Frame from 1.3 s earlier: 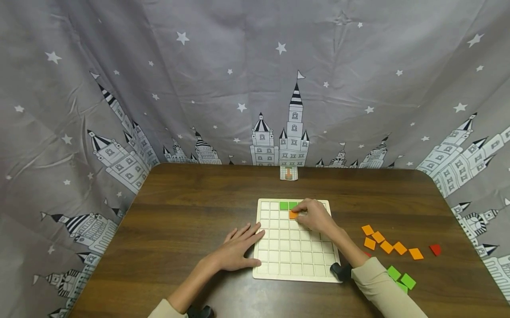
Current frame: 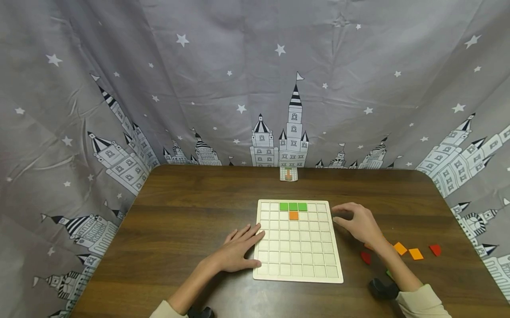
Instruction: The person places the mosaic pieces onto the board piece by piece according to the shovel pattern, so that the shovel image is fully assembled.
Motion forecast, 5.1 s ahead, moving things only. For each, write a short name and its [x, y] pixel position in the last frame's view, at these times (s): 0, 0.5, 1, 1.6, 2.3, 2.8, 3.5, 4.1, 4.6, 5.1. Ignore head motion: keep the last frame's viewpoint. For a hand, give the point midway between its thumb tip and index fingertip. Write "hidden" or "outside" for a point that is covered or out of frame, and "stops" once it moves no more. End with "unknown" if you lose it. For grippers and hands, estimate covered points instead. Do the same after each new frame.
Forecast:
orange square tile: [367, 230] [367, 230] [366, 228] [365, 228] [355, 223] [327, 219] [301, 224] [295, 227] stops
right hand: [324, 213] [354, 223] [353, 227] [354, 229] [345, 223] [318, 219] [292, 223] [285, 226] stops

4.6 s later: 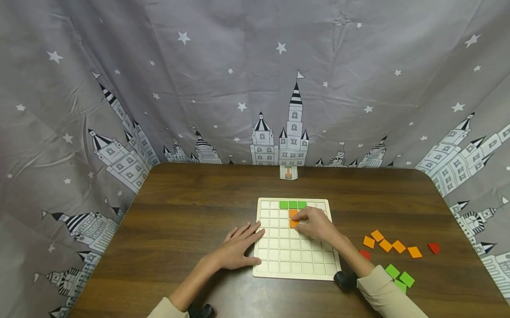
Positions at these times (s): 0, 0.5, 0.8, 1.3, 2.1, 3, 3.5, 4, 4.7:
orange square tile: [369, 242] [369, 242] [369, 242] [369, 242] hidden [369, 241] [369, 241] [369, 240] [340, 230]
right hand: [284, 223] [284, 223] [284, 223] [287, 222] [327, 222] [354, 241] [354, 241] [355, 241] [328, 230]

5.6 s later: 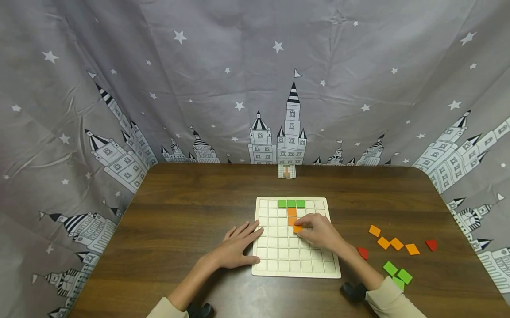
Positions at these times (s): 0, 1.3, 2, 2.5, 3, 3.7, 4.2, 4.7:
right hand: [286, 228] [283, 230] [282, 230] [282, 230] [283, 231] [311, 218] [352, 220] [367, 228]

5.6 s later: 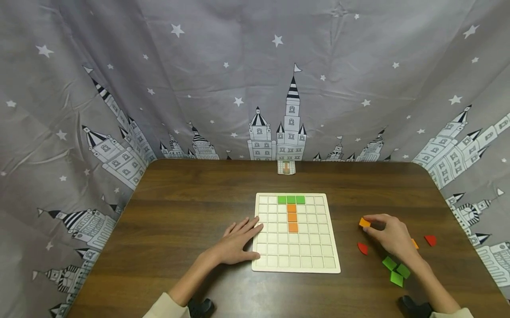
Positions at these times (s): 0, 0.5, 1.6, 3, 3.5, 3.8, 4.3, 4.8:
orange square tile: [364, 223] [320, 227] [294, 238] stops
right hand: [353, 223] [310, 226] [284, 237] [283, 236] [283, 236] [283, 236] [284, 237] [297, 232]

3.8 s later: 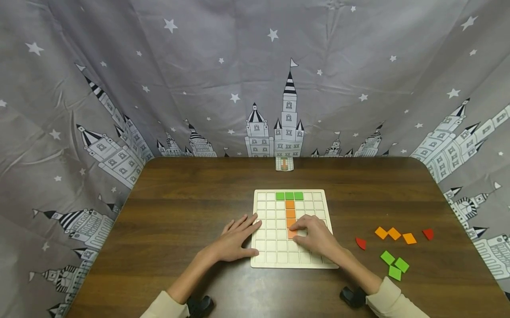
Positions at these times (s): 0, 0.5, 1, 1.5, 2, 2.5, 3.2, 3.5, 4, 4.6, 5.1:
orange square tile: [381, 232] [381, 232] [381, 232] [381, 232] [381, 232] [379, 234] [365, 235] [348, 231] [315, 233] [305, 238] [304, 238]
right hand: [282, 233] [282, 233] [295, 229] [339, 220] [371, 228] [366, 232] [354, 234] [336, 229] [304, 231] [294, 236] [292, 237]

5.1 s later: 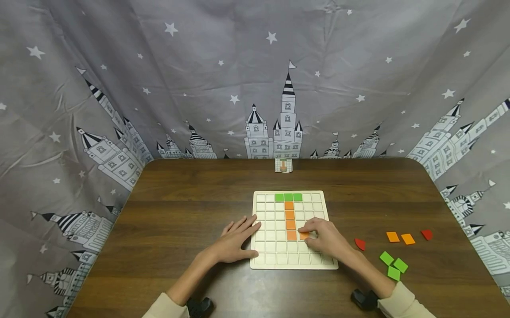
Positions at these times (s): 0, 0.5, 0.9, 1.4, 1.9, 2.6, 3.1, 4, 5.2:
orange square tile: [392, 237] [392, 237] [392, 237] [392, 237] [392, 237] [392, 237] [393, 235] [365, 223] [289, 234]
right hand: [293, 234] [291, 234] [291, 234] [297, 234] [334, 224] [379, 233] [381, 235] [354, 224] [278, 234]

